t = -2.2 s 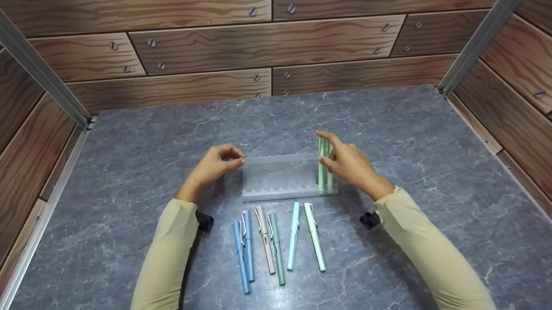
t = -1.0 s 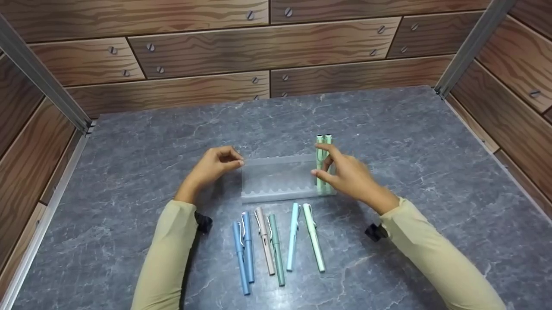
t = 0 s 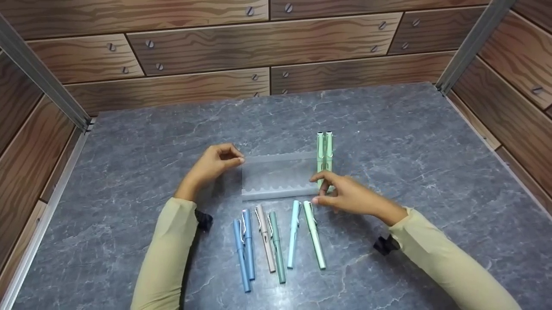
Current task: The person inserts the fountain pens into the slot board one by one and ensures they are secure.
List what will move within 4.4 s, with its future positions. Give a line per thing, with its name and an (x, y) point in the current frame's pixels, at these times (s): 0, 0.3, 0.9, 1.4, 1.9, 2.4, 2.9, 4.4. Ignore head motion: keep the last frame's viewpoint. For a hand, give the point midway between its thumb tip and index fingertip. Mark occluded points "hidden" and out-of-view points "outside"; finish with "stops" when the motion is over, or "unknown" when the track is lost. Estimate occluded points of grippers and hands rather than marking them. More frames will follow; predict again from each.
right hand: (317, 195) (318, 204) (320, 210) (320, 211) (320, 214) (318, 215) (318, 214) (309, 215)

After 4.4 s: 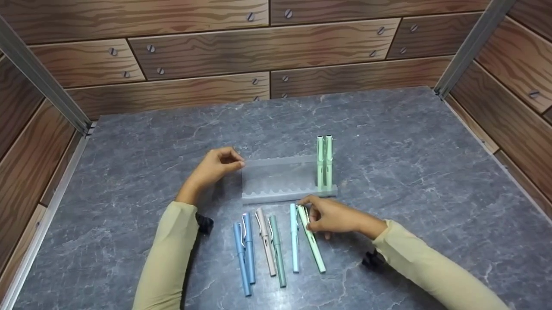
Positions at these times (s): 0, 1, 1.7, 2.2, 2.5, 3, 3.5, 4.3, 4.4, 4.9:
light green fountain pen: (311, 239) (311, 239) (313, 236) (314, 230) (314, 226) (316, 213) (317, 203) (319, 186) (319, 184) (318, 172)
right hand: (309, 219) (306, 219) (308, 215) (309, 210) (309, 206) (312, 193) (315, 183) (319, 168) (319, 165) (322, 154)

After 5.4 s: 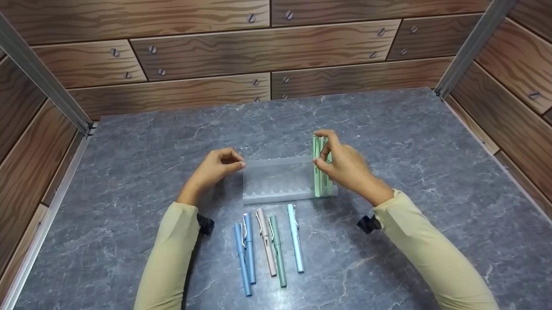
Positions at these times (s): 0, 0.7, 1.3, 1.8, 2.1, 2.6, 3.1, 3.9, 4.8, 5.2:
right hand: (321, 151) (320, 148) (318, 150) (317, 153) (316, 154) (315, 155) (317, 156) (316, 155) (316, 157) (314, 166)

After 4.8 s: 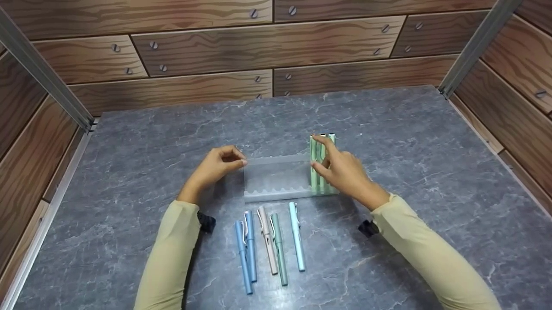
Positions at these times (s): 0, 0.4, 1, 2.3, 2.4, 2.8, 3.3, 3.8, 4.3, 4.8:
right hand: (318, 155) (316, 164) (308, 185) (303, 213) (303, 214) (302, 215) (301, 215) (301, 216) (299, 216) (296, 216)

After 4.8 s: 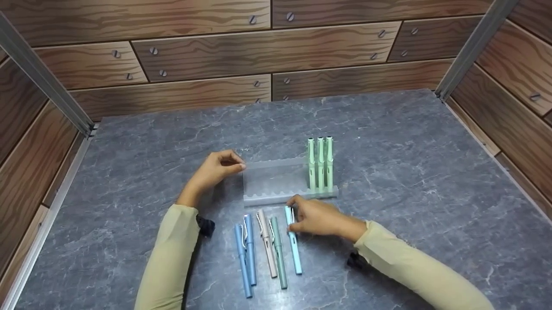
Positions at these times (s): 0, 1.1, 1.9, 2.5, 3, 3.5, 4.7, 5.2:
light blue fountain pen: (293, 240) (298, 238) (304, 230) (307, 218) (304, 208) (302, 196) (302, 171) (303, 164)
right hand: (295, 220) (295, 217) (300, 210) (302, 198) (299, 188) (297, 175) (302, 152) (305, 147)

